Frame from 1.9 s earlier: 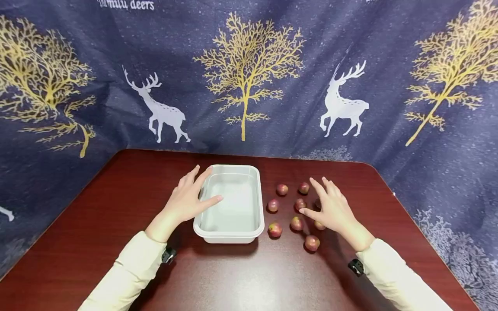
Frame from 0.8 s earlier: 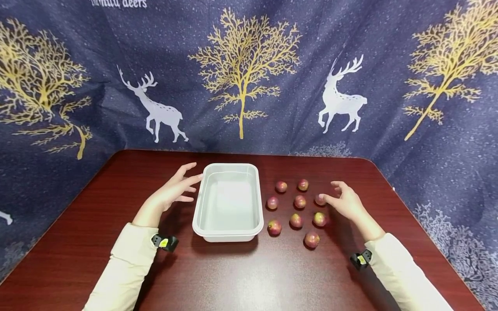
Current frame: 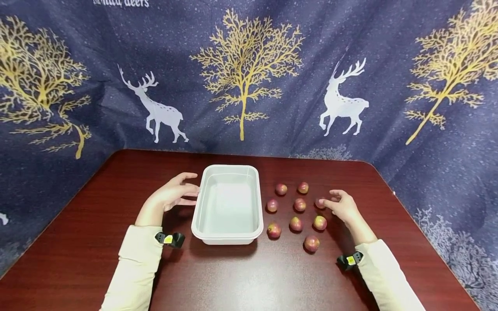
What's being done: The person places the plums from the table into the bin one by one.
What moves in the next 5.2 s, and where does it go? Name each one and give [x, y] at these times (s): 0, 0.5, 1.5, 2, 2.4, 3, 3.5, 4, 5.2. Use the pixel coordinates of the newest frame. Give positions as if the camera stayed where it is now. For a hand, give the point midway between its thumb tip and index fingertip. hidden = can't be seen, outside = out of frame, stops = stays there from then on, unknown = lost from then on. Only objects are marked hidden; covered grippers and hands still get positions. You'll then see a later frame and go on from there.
red plum: [320, 203] [321, 202] [320, 203] [320, 203] [321, 200] [320, 197] [316, 195] [310, 194] [285, 188]
right hand: [326, 197] [325, 198] [320, 202] [320, 199] [322, 196] [321, 193] [318, 191] [311, 190] [286, 185]

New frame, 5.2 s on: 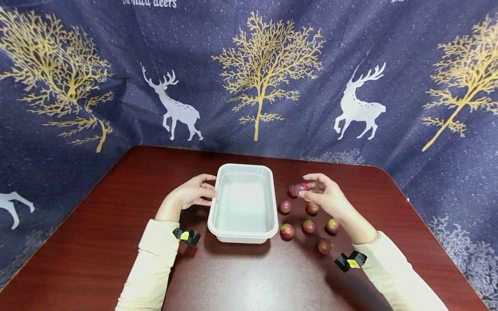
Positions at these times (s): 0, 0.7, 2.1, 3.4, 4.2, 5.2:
red plum: [302, 189] [280, 187] [244, 195] [235, 214] [235, 223] [236, 224]
right hand: [302, 186] [280, 184] [243, 191] [232, 212] [231, 216] [235, 199]

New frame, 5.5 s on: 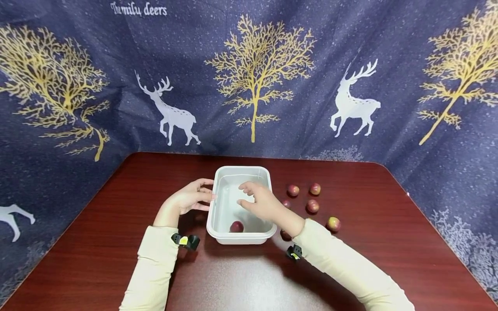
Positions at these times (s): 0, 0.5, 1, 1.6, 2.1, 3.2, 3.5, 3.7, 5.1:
right hand: [238, 196] [253, 191] [274, 194] [282, 207] [286, 218] [284, 233] [283, 233] [283, 231] [288, 221]

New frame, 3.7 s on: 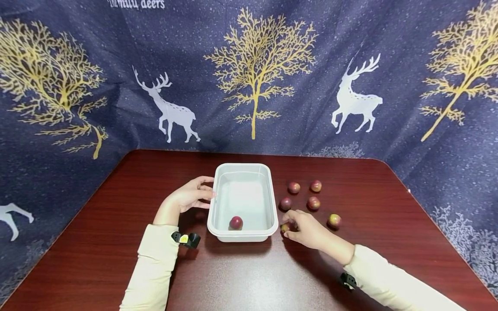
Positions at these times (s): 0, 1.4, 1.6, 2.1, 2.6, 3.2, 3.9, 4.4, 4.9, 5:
red plum with yellow patch: [287, 229] [291, 226] [291, 225] [289, 219] [286, 209] [272, 199] [258, 194] [249, 197] [239, 199] [239, 199]
right hand: [284, 229] [289, 219] [289, 217] [288, 212] [286, 204] [272, 194] [259, 188] [248, 192] [238, 193] [237, 194]

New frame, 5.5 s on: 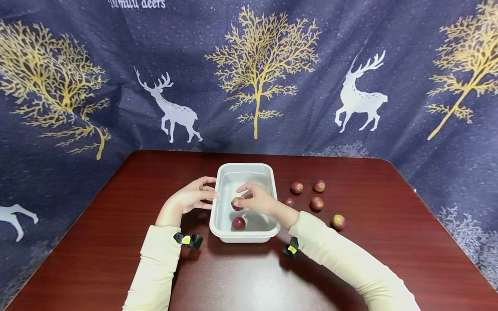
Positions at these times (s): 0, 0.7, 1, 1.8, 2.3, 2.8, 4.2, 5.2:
right hand: [235, 199] [236, 201] [236, 199] [242, 190] [255, 186] [271, 191] [309, 227] [322, 238]

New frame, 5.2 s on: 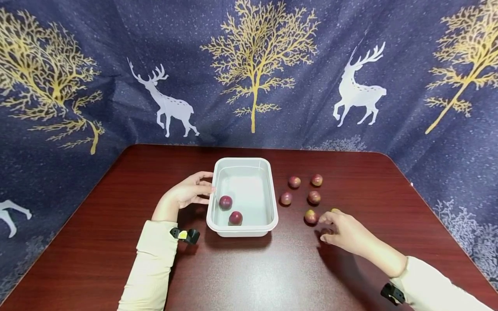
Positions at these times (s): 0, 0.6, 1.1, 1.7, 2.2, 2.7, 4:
red plum: [327, 234] [327, 234] [327, 235] [325, 235] [322, 235] [317, 235] [306, 225]
right hand: [320, 232] [321, 236] [322, 239] [319, 237] [316, 232] [313, 231] [303, 218]

